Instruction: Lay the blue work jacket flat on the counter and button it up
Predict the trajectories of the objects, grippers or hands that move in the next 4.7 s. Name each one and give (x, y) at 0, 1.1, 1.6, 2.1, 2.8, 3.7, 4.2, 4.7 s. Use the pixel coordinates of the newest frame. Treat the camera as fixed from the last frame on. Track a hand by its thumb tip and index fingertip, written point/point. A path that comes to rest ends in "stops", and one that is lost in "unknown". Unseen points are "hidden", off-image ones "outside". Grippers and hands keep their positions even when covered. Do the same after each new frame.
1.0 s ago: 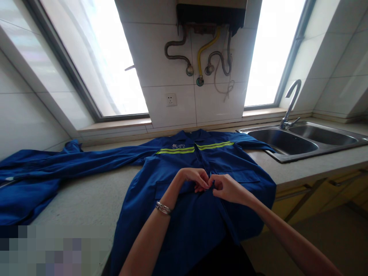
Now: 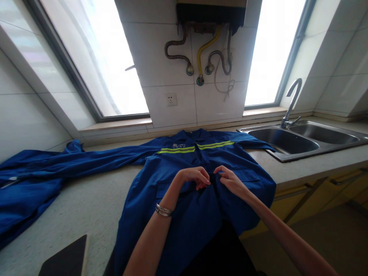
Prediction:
left hand: (210, 185)/(206, 186) (211, 182)/(208, 184) (210, 184)/(207, 185) (212, 182)/(207, 185) (209, 188)/(211, 192) stops
right hand: (222, 182)/(215, 174) (218, 182)/(218, 179) (220, 183)/(221, 182) (217, 180)/(216, 183) (216, 187)/(213, 186) (216, 191)/(211, 189) stops

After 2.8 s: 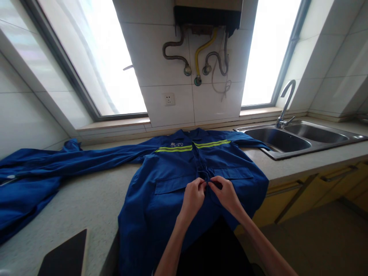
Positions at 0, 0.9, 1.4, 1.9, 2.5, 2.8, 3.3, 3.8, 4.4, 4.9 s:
left hand: (204, 184)/(206, 188) (207, 185)/(207, 190) (207, 182)/(208, 190) (208, 184)/(208, 189) (206, 186)/(207, 188) (209, 186)/(207, 188) (209, 179)/(206, 186) (206, 181)/(206, 184) (207, 182)/(200, 177) (207, 183)/(202, 177)
right hand: (211, 183)/(209, 182) (210, 186)/(207, 185) (210, 187)/(207, 186) (211, 188)/(206, 188) (212, 190)/(207, 189) (214, 190)/(208, 187) (213, 187)/(208, 189) (212, 191)/(205, 190) (210, 186)/(209, 186) (208, 184)/(209, 185)

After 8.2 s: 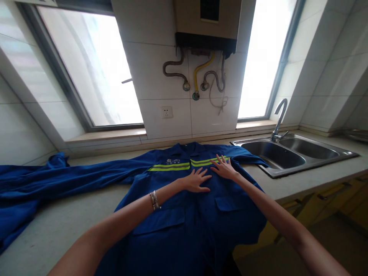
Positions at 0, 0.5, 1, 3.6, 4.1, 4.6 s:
blue work jacket with yellow stripes: (190, 201) (190, 201) (190, 201) (190, 201) (190, 194) (190, 190)
left hand: (210, 191)/(213, 176) (195, 189)/(201, 178) (183, 185)/(189, 178) unknown
right hand: (213, 168)/(212, 160) (215, 162)/(214, 157) (216, 161)/(215, 157) (179, 151)/(178, 149) (184, 151)/(185, 148) (185, 151)/(187, 147)

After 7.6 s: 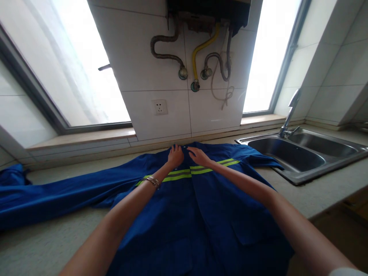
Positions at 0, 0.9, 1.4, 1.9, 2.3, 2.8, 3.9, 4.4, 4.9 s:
blue work jacket with yellow stripes: (193, 207) (194, 218) (195, 219) (196, 220) (196, 220) (196, 220) hidden hidden (197, 236)
right hand: (190, 155)/(187, 151) outside unknown

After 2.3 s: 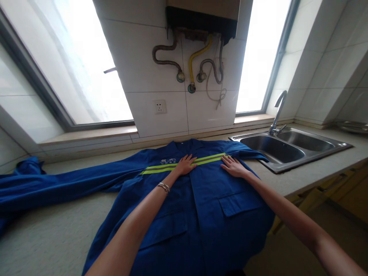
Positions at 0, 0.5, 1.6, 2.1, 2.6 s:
left hand: (197, 165)/(197, 158) (171, 168)/(169, 161) (158, 177)/(159, 168) (156, 174)/(158, 167) (151, 168)/(153, 162)

